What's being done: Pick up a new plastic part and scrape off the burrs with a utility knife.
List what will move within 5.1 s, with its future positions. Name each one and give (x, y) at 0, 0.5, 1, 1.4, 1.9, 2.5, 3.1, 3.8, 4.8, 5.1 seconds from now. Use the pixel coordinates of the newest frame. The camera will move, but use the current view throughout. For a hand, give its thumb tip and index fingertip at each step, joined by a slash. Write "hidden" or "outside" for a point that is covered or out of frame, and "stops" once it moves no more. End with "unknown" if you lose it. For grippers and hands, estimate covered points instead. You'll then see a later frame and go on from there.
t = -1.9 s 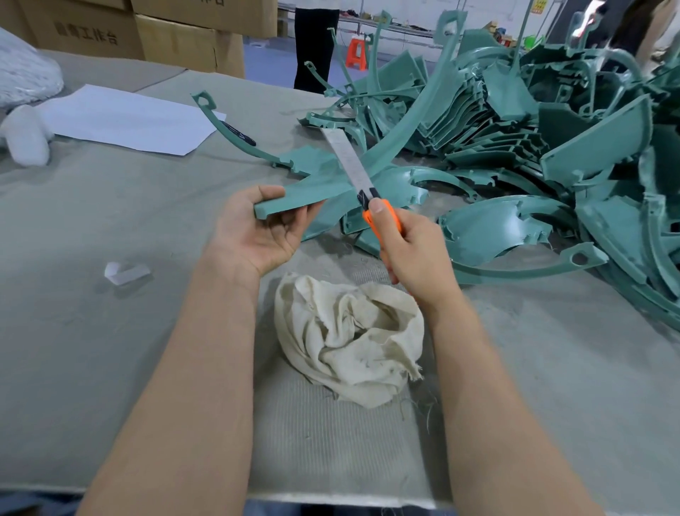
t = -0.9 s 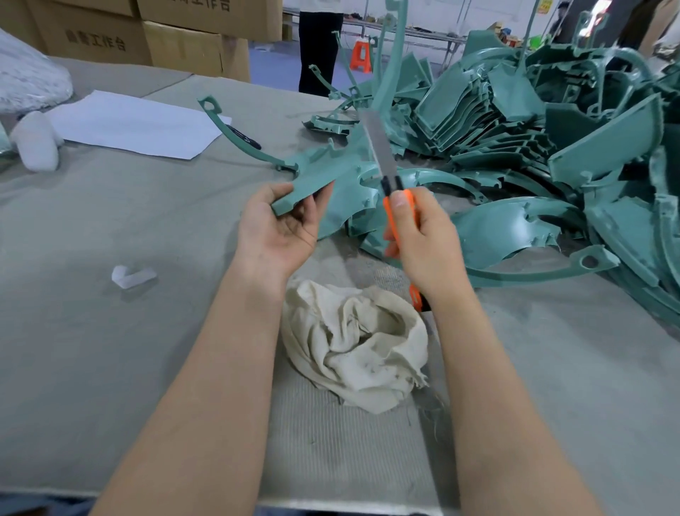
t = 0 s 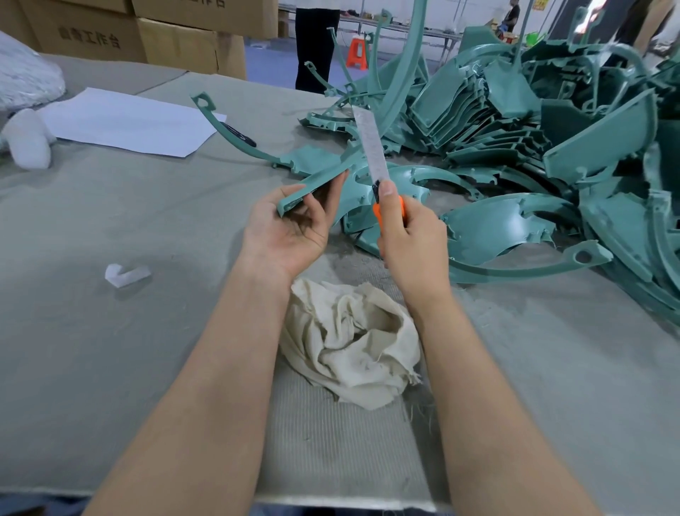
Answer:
green plastic part with long curved arm: (345, 162) (343, 163) (346, 158) (336, 157) (351, 161) (337, 162) (331, 162) (325, 151) (329, 159) (310, 160)
orange utility knife: (387, 206) (388, 207) (391, 207) (342, 224) (398, 207) (329, 239) (378, 212) (335, 235) (384, 198) (391, 190)
left hand: (315, 190)/(335, 174) (319, 187)/(338, 174) (318, 186)/(341, 168) (305, 188)/(325, 173) (322, 188)/(350, 173) (307, 188)/(324, 166) (313, 181)/(330, 169) (314, 179)/(325, 153) (314, 177)/(330, 164) (304, 170)/(312, 161)
right hand: (385, 177)/(392, 231) (384, 179)/(385, 233) (387, 179)/(398, 234) (325, 205)/(351, 252) (397, 178)/(406, 235) (310, 221)/(344, 264) (373, 184)/(382, 239) (320, 211)/(344, 259) (351, 182)/(368, 221) (350, 190)/(362, 216)

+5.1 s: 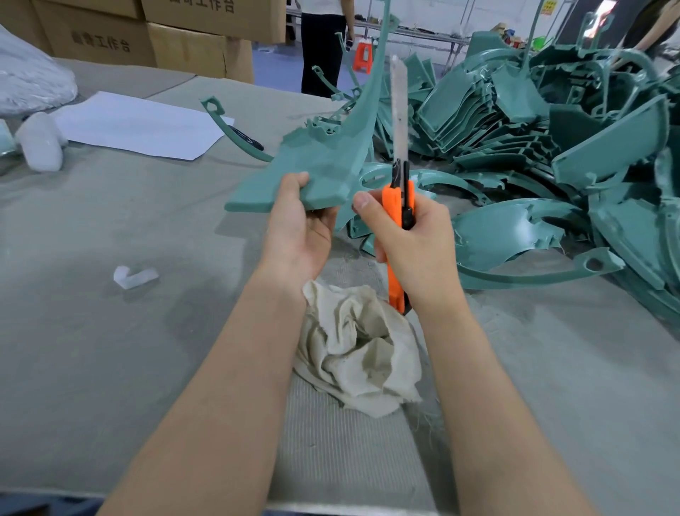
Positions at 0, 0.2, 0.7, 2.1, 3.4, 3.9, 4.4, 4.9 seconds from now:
green plastic part with long curved arm: (319, 165) (316, 159) (300, 162) (354, 195) (347, 178) (344, 171) (354, 170) (353, 168)
orange utility knife: (399, 195) (394, 200) (407, 201) (484, 201) (334, 251) (399, 214) (364, 223) (415, 209)
left hand: (312, 174)/(321, 165) (312, 173)/(316, 162) (297, 172)/(300, 161) (306, 196)/(318, 195) (300, 194)/(320, 193) (311, 192)/(331, 187) (311, 193)/(334, 185) (316, 191)/(346, 186)
right hand: (359, 194)/(370, 221) (359, 203)/(368, 225) (373, 212)/(381, 229) (489, 172)/(474, 217) (309, 235)/(338, 273) (391, 185)/(392, 235) (353, 198)/(367, 247) (412, 176)/(409, 231)

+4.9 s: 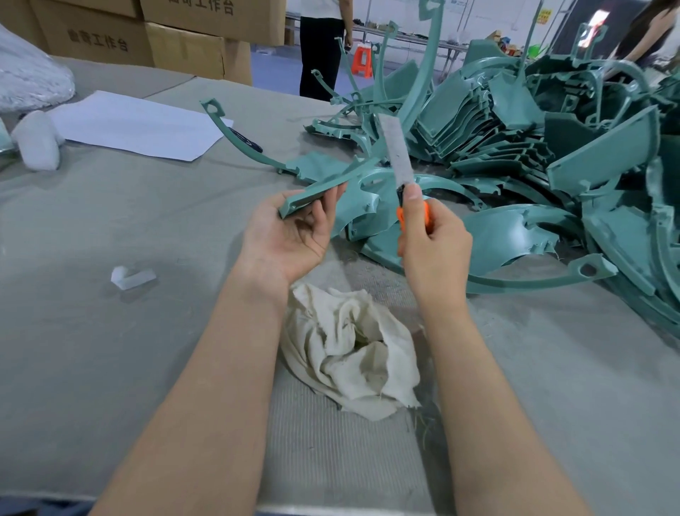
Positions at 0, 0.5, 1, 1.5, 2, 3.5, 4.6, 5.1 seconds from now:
green plastic part with long curved arm: (353, 171) (349, 172) (342, 172) (355, 186) (354, 185) (361, 183) (348, 172) (353, 165)
orange utility knife: (413, 213) (392, 216) (348, 234) (438, 202) (439, 203) (448, 206) (395, 216) (365, 225)
left hand: (316, 194)/(345, 189) (314, 193)/(344, 188) (305, 196)/(334, 182) (332, 191)/(345, 189) (329, 192)/(338, 190) (318, 200)/(356, 207) (317, 190)/(347, 187) (315, 189)/(340, 177)
right hand: (411, 181)/(408, 235) (390, 185)/(397, 242) (327, 212)/(349, 256) (401, 197)/(397, 209) (401, 212)/(403, 223) (448, 178)/(442, 228) (388, 192)/(403, 243) (351, 204)/(370, 249)

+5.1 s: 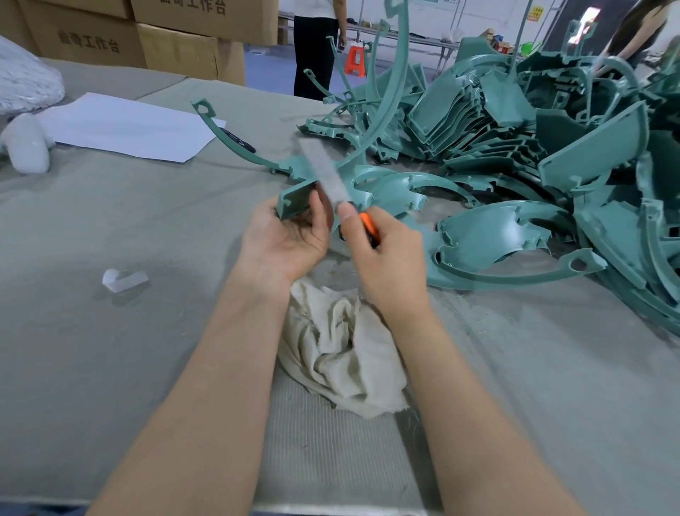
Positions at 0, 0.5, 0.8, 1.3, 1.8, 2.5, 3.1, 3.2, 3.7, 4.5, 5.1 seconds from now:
green plastic part with long curved arm: (344, 164) (338, 167) (334, 168) (335, 168) (343, 168) (335, 166) (327, 138) (363, 142) (279, 153) (336, 142) (304, 141)
orange utility knife: (357, 223) (386, 212) (376, 215) (324, 245) (403, 208) (339, 233) (397, 243) (390, 248) (391, 277) (374, 231) (382, 231)
left hand: (306, 188)/(332, 176) (313, 185)/(348, 184) (313, 185)/(347, 180) (303, 191)/(331, 180) (312, 187)/(335, 180) (299, 190)/(327, 180) (314, 163)/(337, 148) (339, 166)/(359, 150) (265, 166)/(279, 148) (311, 177)/(336, 157) (323, 179)/(341, 171)
right hand: (342, 202)/(362, 248) (378, 188)/(388, 238) (366, 193)/(381, 244) (297, 232)/(331, 264) (398, 181)/(406, 234) (317, 219)/(343, 259) (376, 236)/(384, 240) (364, 239)/(369, 241) (368, 277)/(373, 279) (361, 209)/(346, 219) (373, 199)/(376, 221)

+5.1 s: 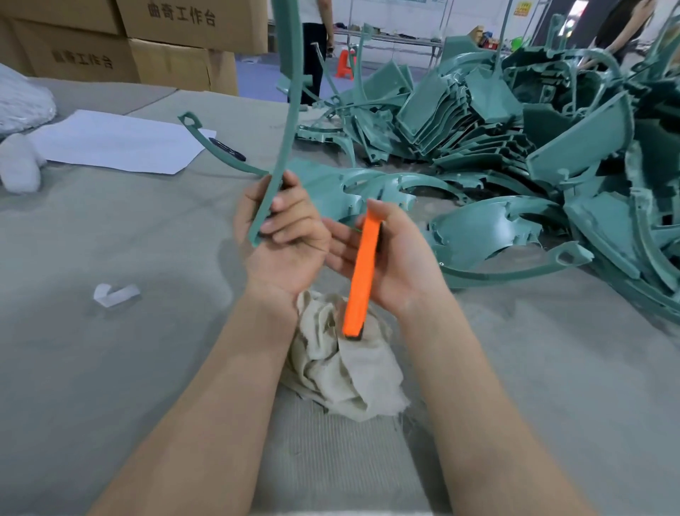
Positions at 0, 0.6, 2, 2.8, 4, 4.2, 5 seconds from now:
green plastic part with long curved arm: (285, 149) (304, 128) (344, 207) (338, 198) (341, 204) (313, 190) (326, 184)
orange utility knife: (370, 234) (383, 228) (480, 211) (419, 221) (526, 223) (474, 212) (422, 214)
left hand: (305, 185)/(324, 176) (290, 165)/(325, 153) (285, 220)/(291, 215) (283, 217)/(301, 210) (284, 213)/(287, 211) (288, 196)/(290, 192) (319, 195)/(312, 188)
right hand: (359, 202)/(362, 224) (363, 192)/(359, 213) (488, 171)/(475, 227) (409, 190)/(412, 239) (496, 215)/(510, 214) (437, 207)/(452, 202) (386, 216)/(398, 208)

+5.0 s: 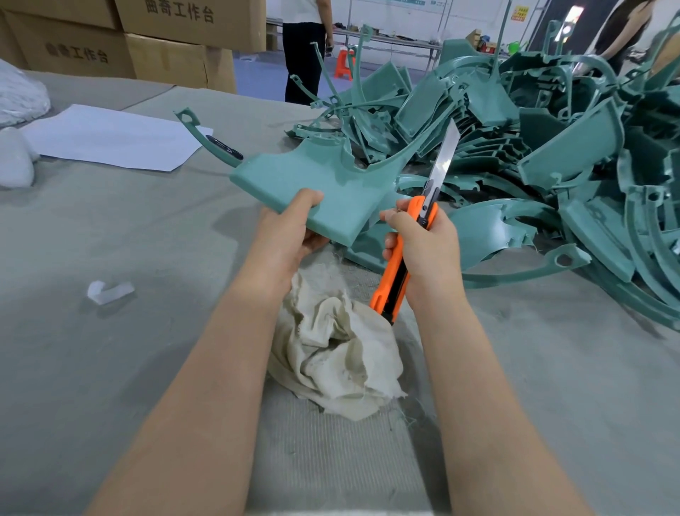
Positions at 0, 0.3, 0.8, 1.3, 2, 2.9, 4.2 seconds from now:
green plastic part with long curved arm: (324, 183) (316, 182) (342, 192) (314, 190) (327, 201) (320, 192) (316, 193)
orange utility knife: (420, 215) (413, 215) (434, 214) (442, 214) (401, 221) (401, 217) (365, 227)
left hand: (317, 194)/(310, 187) (320, 193)/(306, 185) (270, 142)/(336, 168) (302, 187)/(309, 184) (313, 210)/(324, 202) (308, 207)/(328, 188) (309, 204)/(326, 189)
right hand: (384, 216)/(395, 208) (383, 221)/(390, 211) (400, 210)/(402, 206) (411, 208)/(417, 207) (395, 186)/(398, 239) (402, 181)/(397, 236) (359, 192)/(370, 246)

